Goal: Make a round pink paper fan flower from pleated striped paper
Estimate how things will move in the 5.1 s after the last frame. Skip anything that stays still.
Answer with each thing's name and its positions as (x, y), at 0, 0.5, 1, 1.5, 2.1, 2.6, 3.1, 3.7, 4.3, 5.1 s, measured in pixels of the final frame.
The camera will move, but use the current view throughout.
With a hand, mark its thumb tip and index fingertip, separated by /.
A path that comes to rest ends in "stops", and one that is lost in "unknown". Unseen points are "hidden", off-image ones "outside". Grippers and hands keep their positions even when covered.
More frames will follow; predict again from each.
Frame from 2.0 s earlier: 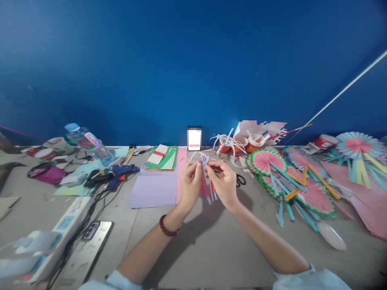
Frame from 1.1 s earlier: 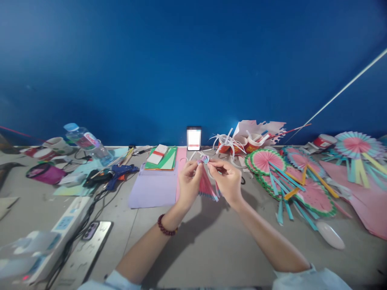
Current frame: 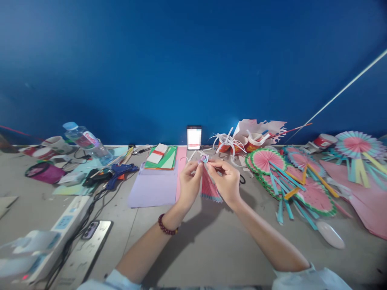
left hand: (203, 164)/(206, 169) (203, 164)/(206, 170) (203, 164)/(207, 168) (204, 164)/(206, 166) (204, 169)/(207, 163) (205, 167)/(208, 165) (205, 165)/(206, 168) (206, 165)/(209, 167) (211, 168)/(211, 161) (211, 169)/(211, 160)
right hand: (209, 166)/(207, 166) (208, 166)/(207, 166) (208, 166)/(206, 165) (208, 167)/(205, 165) (211, 171)/(206, 171) (210, 169)/(206, 168) (207, 169)/(204, 167) (211, 168)/(202, 163) (219, 172)/(204, 162) (219, 175)/(204, 158)

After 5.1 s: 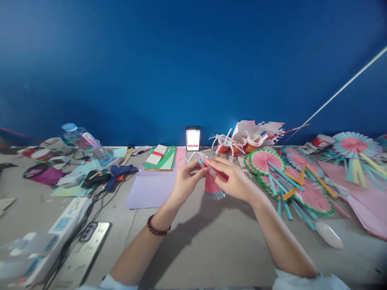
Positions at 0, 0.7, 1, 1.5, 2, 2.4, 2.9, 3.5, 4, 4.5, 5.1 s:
pleated pink paper with blue edges: (210, 177) (208, 177) (209, 177) (209, 177) (209, 175) (207, 173) (206, 171) (205, 169) (203, 168) (202, 168) (197, 161)
left hand: (209, 169)/(210, 161) (207, 166)/(206, 159) (207, 167)/(207, 160) (207, 165)/(205, 159) (210, 168)/(210, 161) (209, 167)/(208, 160) (207, 166)/(206, 159) (205, 164)/(205, 160) (202, 163)/(200, 159) (203, 162)/(201, 158) (210, 169)/(208, 166)

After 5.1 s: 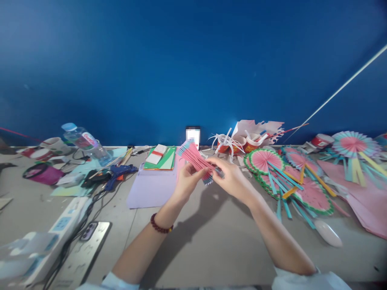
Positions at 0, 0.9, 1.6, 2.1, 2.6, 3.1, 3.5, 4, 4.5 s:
pleated pink paper with blue edges: (197, 160) (196, 159) (196, 161) (192, 160) (190, 160) (189, 159) (189, 159) stops
left hand: (210, 168)/(208, 165) (209, 170)/(208, 163) (207, 168)/(209, 159) (203, 163)/(202, 160) (200, 161)/(199, 160) (198, 159)/(198, 159) (199, 160)/(198, 159) (198, 160)/(197, 158) (196, 158)/(194, 159)
right hand: (216, 172)/(204, 160) (214, 172)/(200, 166) (217, 169)/(205, 164) (213, 167)/(206, 161) (211, 173)/(210, 167) (214, 169)/(210, 165) (217, 166)/(209, 162) (217, 169)/(204, 163) (214, 169)/(208, 167)

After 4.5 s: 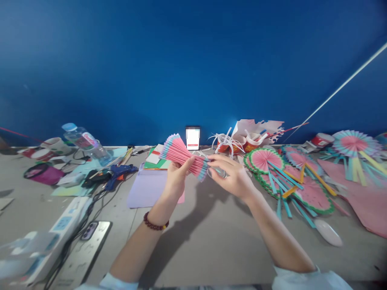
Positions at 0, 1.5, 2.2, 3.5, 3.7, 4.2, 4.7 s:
pleated pink paper with blue edges: (185, 157) (185, 161) (189, 159) (192, 164) (197, 168) (193, 164) (201, 165)
left hand: (196, 157)/(194, 158) (203, 164)/(199, 162) (202, 166)/(200, 163) (203, 169)/(201, 168) (209, 172)/(206, 171) (204, 168)/(201, 169) (212, 174)/(207, 172)
right hand: (213, 168)/(207, 166) (209, 170)/(204, 168) (211, 167)/(206, 169) (201, 176)/(201, 172) (206, 169)/(207, 173) (204, 173)/(202, 172) (208, 170)/(207, 174)

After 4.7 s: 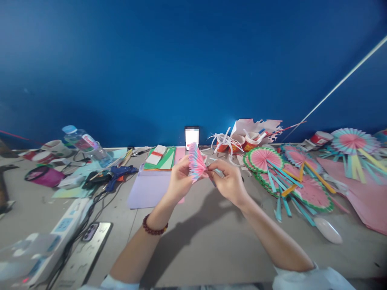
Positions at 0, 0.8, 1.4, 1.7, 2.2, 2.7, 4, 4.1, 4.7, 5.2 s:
pleated pink paper with blue edges: (199, 165) (201, 168) (199, 176) (202, 182) (199, 173) (199, 170) (201, 175) (202, 174) (206, 175) (208, 176)
left hand: (210, 173)/(205, 172) (207, 169)/(206, 168) (197, 163)/(192, 170) (196, 160)/(197, 169) (198, 162)/(197, 162) (194, 159)/(191, 159) (201, 163)/(200, 161) (201, 163)/(201, 161) (206, 166)/(205, 163) (210, 169)/(208, 165)
right hand: (206, 170)/(205, 173) (202, 171)/(205, 176) (197, 177)/(198, 179) (200, 173)/(195, 174) (203, 165)/(203, 163) (207, 162)/(208, 158) (207, 166)/(203, 162) (206, 165)/(203, 162) (212, 162)/(207, 164) (211, 162)/(208, 163)

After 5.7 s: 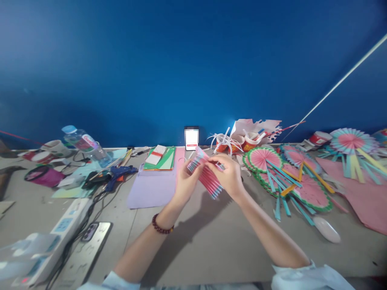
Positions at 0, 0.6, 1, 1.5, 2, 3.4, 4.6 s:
pleated pink paper with blue edges: (206, 174) (205, 174) (203, 172) (202, 171) (200, 169) (190, 162) (194, 171)
left hand: (206, 164)/(204, 160) (202, 163)/(202, 160) (198, 161)/(198, 159) (198, 160)/(197, 159) (195, 159)/(195, 159) (183, 152)/(182, 152) (187, 155)/(189, 157)
right hand: (208, 162)/(206, 161) (209, 162)/(206, 162) (209, 162)/(206, 163) (211, 162)/(205, 162) (209, 162)/(206, 163) (207, 163)/(205, 165) (198, 168)/(201, 165)

